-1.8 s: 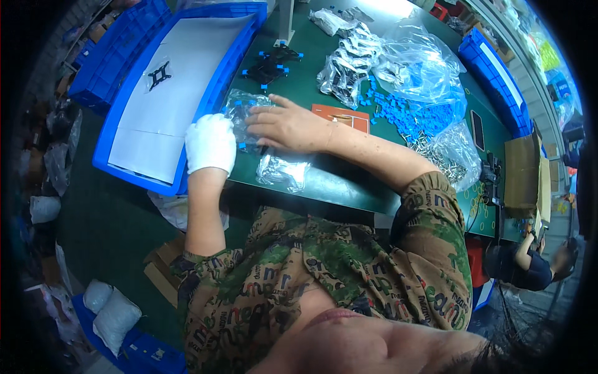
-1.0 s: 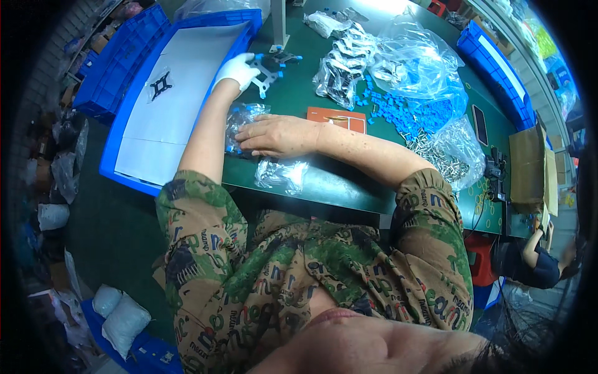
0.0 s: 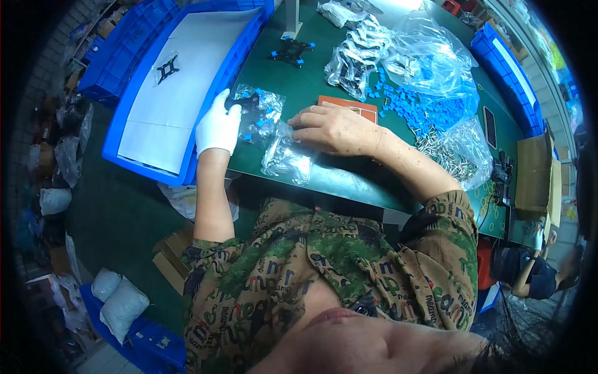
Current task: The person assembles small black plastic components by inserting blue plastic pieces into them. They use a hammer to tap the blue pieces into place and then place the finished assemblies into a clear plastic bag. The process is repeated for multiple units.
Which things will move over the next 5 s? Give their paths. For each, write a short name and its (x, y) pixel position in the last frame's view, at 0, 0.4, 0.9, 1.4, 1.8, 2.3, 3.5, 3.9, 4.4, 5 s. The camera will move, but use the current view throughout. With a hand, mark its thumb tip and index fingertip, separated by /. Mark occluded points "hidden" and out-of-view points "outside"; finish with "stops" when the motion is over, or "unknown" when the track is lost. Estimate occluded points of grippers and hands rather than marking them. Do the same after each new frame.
black X-shaped bracket with blue caps: (292, 51) (292, 51) (292, 51) (292, 51) (291, 51) (254, 41) (198, 162) (192, 156) (162, 176) (214, 116)
small clear plastic bag: hidden hidden hidden hidden hidden hidden (434, 54) (304, 43) (232, 110) (239, 111)
left hand: (237, 109)/(223, 92) (233, 109)/(224, 95) (239, 112)/(230, 104) (238, 114)/(235, 106) (281, 46)/(276, 33) (244, 40)/(233, 22) (193, 160)/(175, 137) (188, 151)/(176, 129) (164, 167)/(164, 133) (210, 112)/(207, 94)
right hand: (309, 147)/(296, 136) (308, 144)/(299, 134) (313, 146)/(300, 135) (337, 143)/(323, 134) (418, 85)/(415, 78) (412, 68)/(412, 63) (428, 56)/(431, 58) (325, 61)/(321, 54) (263, 105)/(263, 100) (260, 116)/(249, 107)

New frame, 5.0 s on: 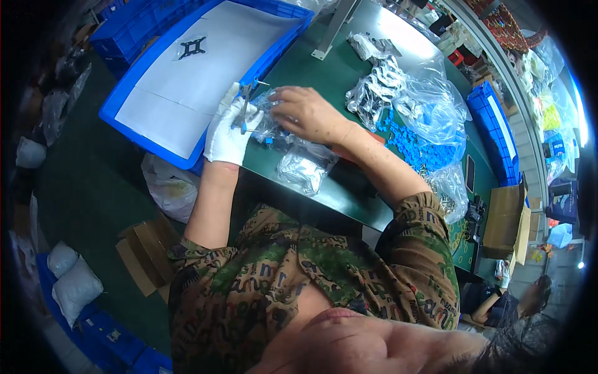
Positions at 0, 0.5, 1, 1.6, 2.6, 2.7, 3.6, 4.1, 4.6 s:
black X-shaped bracket with blue caps: (246, 108) (263, 107) (275, 111) (278, 112) (283, 115) (284, 115) (291, 115) (287, 116) (287, 120)
stack of capped brackets layered with plastic: (269, 126) (269, 126) (269, 126) (269, 126) (269, 126) (269, 126) (290, 122) (282, 120) (281, 123)
small clear plastic bag: (267, 110) (275, 119) (284, 117) (287, 119) (287, 119) (287, 119) hidden hidden hidden
left hand: (235, 104)/(235, 86) (256, 105)/(238, 83) (266, 111)/(251, 86) (268, 111)/(260, 92) (267, 113)/(261, 94) (268, 113)/(262, 94) (276, 112)/(279, 112) (272, 110)/(281, 88) (266, 121)/(285, 102)
right hand: (282, 121)/(274, 110) (294, 132)/(283, 127) (311, 114)/(302, 119) (316, 113)/(308, 117) (303, 126)/(304, 119) (303, 126)/(304, 119) (357, 164)/(355, 155) (340, 232)/(336, 226) (320, 225)/(316, 220)

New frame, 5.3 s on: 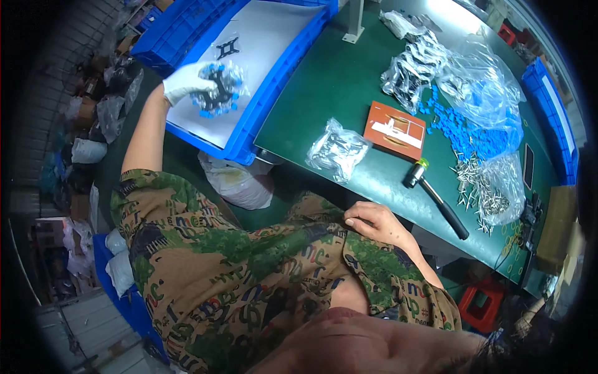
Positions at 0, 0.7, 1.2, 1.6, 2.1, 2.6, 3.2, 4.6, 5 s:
black X-shaped bracket with blue caps: (220, 88) (220, 117) (210, 137) stops
stack of capped brackets layered with plastic: (221, 91) (222, 121) (209, 138) stops
plain black X-shaped bracket: hidden hidden hidden (340, 150) (331, 145) (322, 141) (347, 150) (366, 191) (395, 222)
small clear plastic bag: hidden hidden hidden (341, 150) (333, 145) (330, 141) (349, 140) (465, 84) hidden
left hand: (216, 87)/(228, 67) (221, 122)/(224, 106) (228, 42)/(224, 45) (333, 150)/(329, 120) (314, 124)/(308, 122) (313, 130)/(313, 130) (335, 139)/(349, 131) (355, 185)/(366, 163) (393, 216)/(405, 201)
right hand: (350, 223)/(348, 218) (351, 221)/(349, 217) (353, 225)/(352, 219) (364, 212)/(362, 207) (367, 191)/(366, 185) (363, 175)/(364, 161) (460, 164)/(451, 168) (479, 96)/(478, 86) (456, 179)/(455, 170)

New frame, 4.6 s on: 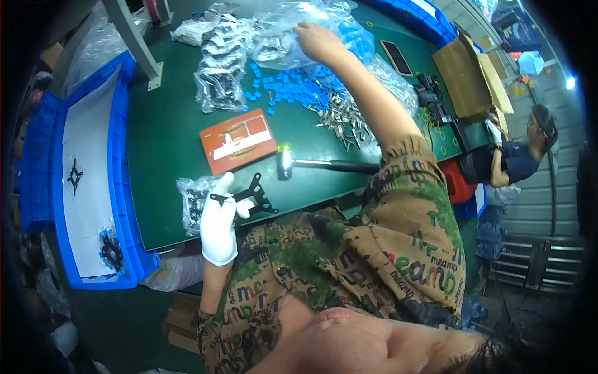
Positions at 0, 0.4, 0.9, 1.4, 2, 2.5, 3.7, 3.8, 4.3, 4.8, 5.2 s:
plain black X-shaped bracket: (245, 197) (294, 200) (294, 193) (288, 182) (291, 197) (297, 215) (287, 216) (287, 216) (289, 222) (295, 228) (297, 227)
silver metal screw: hidden hidden (317, 111) (303, 175) (294, 189) (295, 210) (286, 209) (287, 209) (288, 216) (292, 221) (295, 221)
small blue plastic cap: hidden hidden hidden hidden hidden hidden (266, 103) (271, 110) (280, 168) (297, 221) (304, 212)
left hand: (231, 201)/(229, 176) (286, 198)/(288, 177) (286, 190)/(288, 173) (296, 184)/(293, 177) (293, 206)/(298, 202) (298, 218)/(300, 221) (289, 218)/(290, 224) (290, 218)/(291, 224) (292, 226)/(292, 230) (296, 231)/(292, 234) (298, 233)/(295, 237)
right hand: (303, 40)/(298, 33) (325, 122)/(318, 116) (321, 120)/(319, 114) (310, 178)/(307, 170) (302, 193)/(295, 185) (303, 207)/(294, 202) (272, 116)/(267, 109) (276, 117)/(270, 110) (286, 165)/(275, 159) (299, 227)/(297, 220) (307, 219)/(305, 216)

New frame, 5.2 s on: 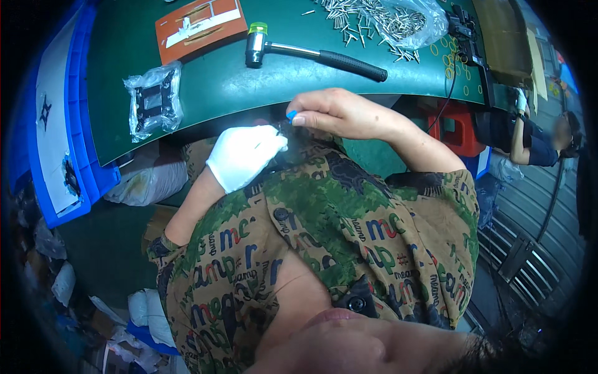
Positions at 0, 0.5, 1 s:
small blue plastic cap: (292, 116) (288, 135) (289, 140)
right hand: (293, 126)/(293, 122) (296, 138)/(302, 135) (298, 144)/(308, 140)

